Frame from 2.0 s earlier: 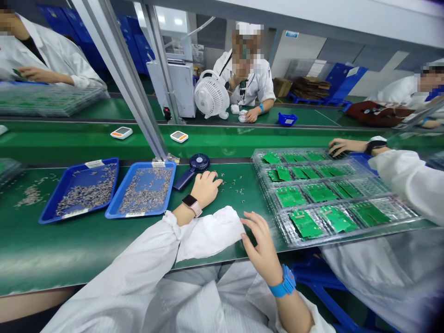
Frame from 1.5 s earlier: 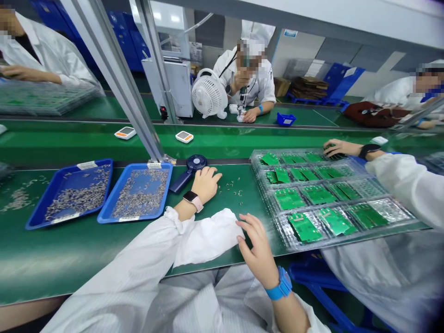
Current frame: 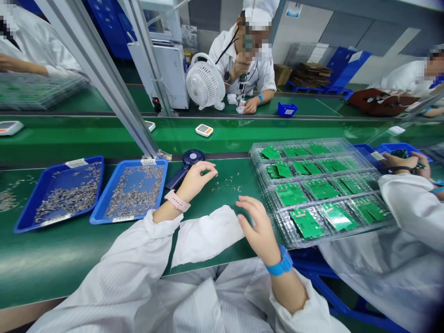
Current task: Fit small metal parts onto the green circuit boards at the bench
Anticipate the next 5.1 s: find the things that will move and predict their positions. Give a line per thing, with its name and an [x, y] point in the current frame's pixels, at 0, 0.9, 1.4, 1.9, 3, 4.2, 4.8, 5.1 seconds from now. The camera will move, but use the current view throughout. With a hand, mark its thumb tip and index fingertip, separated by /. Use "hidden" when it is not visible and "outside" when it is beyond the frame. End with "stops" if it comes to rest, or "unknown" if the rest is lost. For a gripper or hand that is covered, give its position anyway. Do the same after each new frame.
small metal spring clip: [216, 173] [208, 179] stops
left hand: [215, 172]/[216, 174] [203, 179]/[205, 179] [205, 179]/[206, 179] [205, 180]/[206, 181] stops
right hand: [241, 215]/[235, 204] [212, 180]/[207, 184] [211, 181]/[208, 184] [212, 180]/[210, 186] [211, 181]/[209, 185] [212, 183]/[210, 182] stops

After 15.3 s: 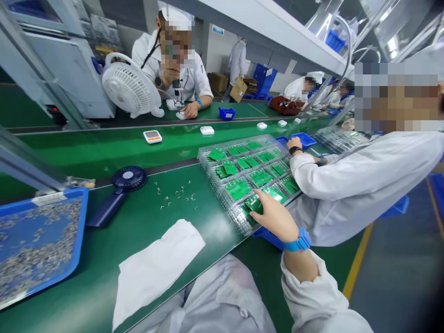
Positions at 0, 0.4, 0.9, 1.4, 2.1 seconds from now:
green circuit board: [255, 205] [251, 218] [200, 234] [146, 187] [150, 199]
right hand: [255, 211]/[255, 189] [247, 232]/[250, 199] [201, 253]/[196, 210] [148, 203]/[141, 170] [143, 209]/[150, 177]

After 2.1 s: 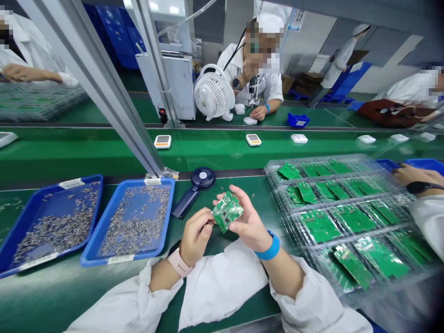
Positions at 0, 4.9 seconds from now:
right hand: [229, 229]/[228, 187] [153, 221]/[157, 224]

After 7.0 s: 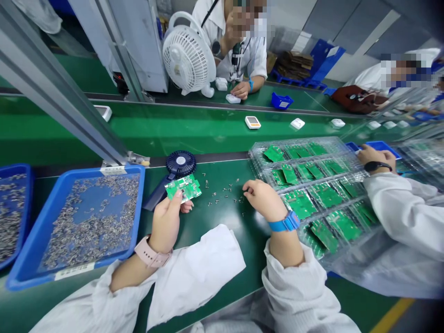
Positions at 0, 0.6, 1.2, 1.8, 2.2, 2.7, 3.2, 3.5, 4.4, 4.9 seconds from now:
small metal spring clip: [243, 191] [254, 223] [241, 286] [244, 288] [241, 295] [230, 280] [215, 260] [205, 188] [199, 194] [199, 197]
right hand: [247, 193]/[243, 192] [269, 232]/[252, 224] [246, 299]/[242, 284] [251, 292]/[246, 290] [252, 311]/[243, 302] unknown

